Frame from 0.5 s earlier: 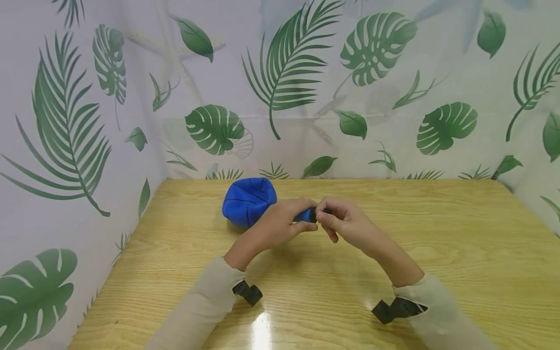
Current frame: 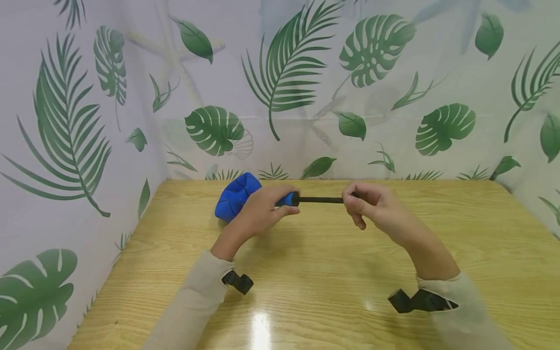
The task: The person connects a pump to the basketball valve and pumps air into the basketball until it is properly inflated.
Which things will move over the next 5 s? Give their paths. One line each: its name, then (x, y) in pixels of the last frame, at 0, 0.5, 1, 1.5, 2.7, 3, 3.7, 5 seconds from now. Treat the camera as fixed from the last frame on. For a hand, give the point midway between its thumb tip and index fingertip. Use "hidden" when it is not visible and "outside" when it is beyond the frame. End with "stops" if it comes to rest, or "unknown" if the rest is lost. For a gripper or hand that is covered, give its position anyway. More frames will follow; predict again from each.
blue and black hand pump: (288, 199) (300, 210) (303, 212) (289, 201) (303, 214) (289, 201) stops
left hand: (308, 200) (320, 209) (321, 210) (308, 199) (321, 212) (309, 201) stops
right hand: (346, 203) (330, 211) (326, 213) (350, 202) (325, 215) (343, 205) (348, 201) (342, 202)

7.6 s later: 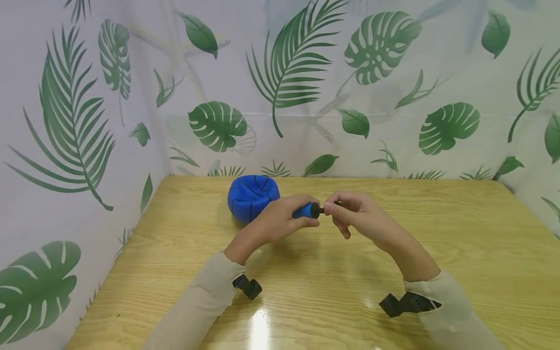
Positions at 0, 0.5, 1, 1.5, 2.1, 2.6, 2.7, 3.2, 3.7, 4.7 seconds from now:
small blue basketball: (253, 199) (253, 199) (257, 200) (255, 200) (245, 198) (255, 201) (254, 201) (248, 198) (242, 197) (255, 200)
blue and black hand pump: (305, 211) (305, 211) (308, 215) (308, 214) (296, 202) (308, 215) (308, 215) (301, 206) (293, 201) (308, 217)
left hand: (325, 210) (325, 211) (329, 214) (327, 212) (317, 201) (328, 214) (329, 214) (320, 206) (314, 200) (328, 216)
right hand: (331, 209) (331, 209) (328, 213) (329, 213) (353, 201) (327, 214) (326, 214) (341, 206) (347, 199) (329, 216)

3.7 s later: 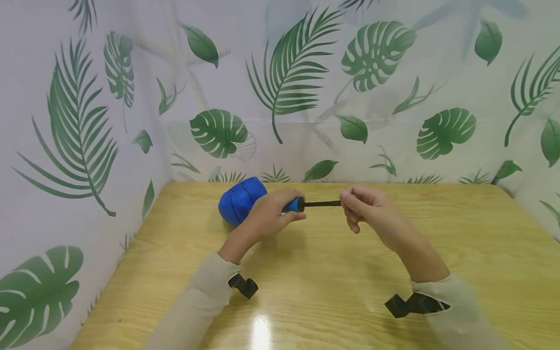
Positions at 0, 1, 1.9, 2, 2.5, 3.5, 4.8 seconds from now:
small blue basketball: (242, 201) (255, 204) (249, 205) (253, 207) (255, 206) (252, 206) (249, 206)
blue and black hand pump: (292, 205) (307, 221) (304, 215) (308, 219) (309, 218) (308, 218) (303, 212)
left hand: (313, 204) (327, 220) (323, 214) (325, 218) (325, 216) (325, 218) (322, 212)
right hand: (346, 203) (329, 220) (328, 211) (325, 214) (333, 214) (325, 214) (333, 204)

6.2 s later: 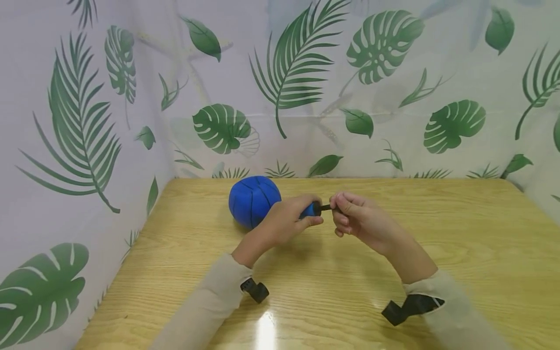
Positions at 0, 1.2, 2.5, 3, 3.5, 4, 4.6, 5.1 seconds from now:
right hand: (339, 201) (353, 192) (362, 186) (332, 204) (349, 193) (357, 187) (333, 204) (370, 181)

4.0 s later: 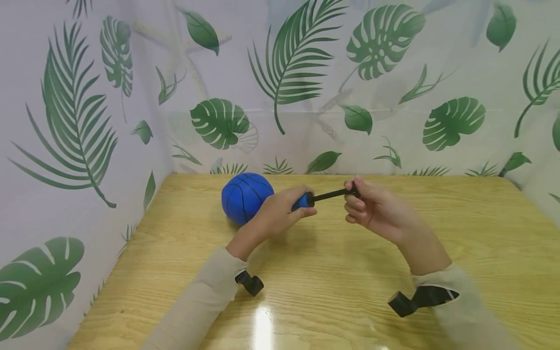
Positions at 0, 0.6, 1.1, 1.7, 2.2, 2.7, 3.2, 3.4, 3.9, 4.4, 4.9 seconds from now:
blue and black hand pump: (301, 201) (310, 209) (303, 200) (306, 205) (309, 208) (300, 198) (304, 202) (309, 208) (305, 203) (300, 199) (307, 206)
right hand: (355, 184) (331, 201) (368, 178) (344, 190) (331, 201) (366, 180) (341, 192) (332, 198) (347, 190) (363, 179) (333, 195)

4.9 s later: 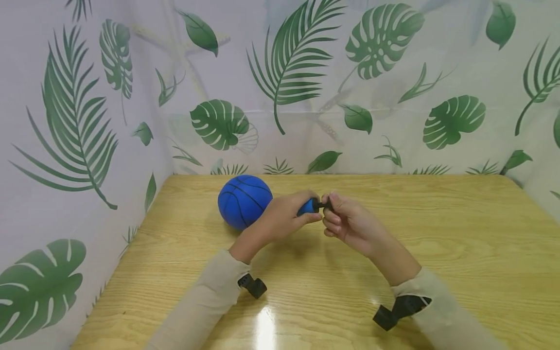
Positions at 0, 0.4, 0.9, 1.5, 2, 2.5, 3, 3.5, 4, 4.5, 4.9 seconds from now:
blue and black hand pump: (307, 206) (309, 207) (301, 200) (309, 208) (307, 204) (308, 206) (312, 211) (306, 202) (302, 200) (305, 205) (297, 196)
left hand: (326, 205) (328, 206) (321, 201) (328, 207) (327, 203) (328, 204) (332, 209) (326, 201) (322, 200) (325, 204) (317, 196)
right hand: (333, 195) (334, 195) (364, 174) (332, 197) (353, 184) (354, 182) (334, 199) (365, 177) (349, 185) (327, 199) (343, 189)

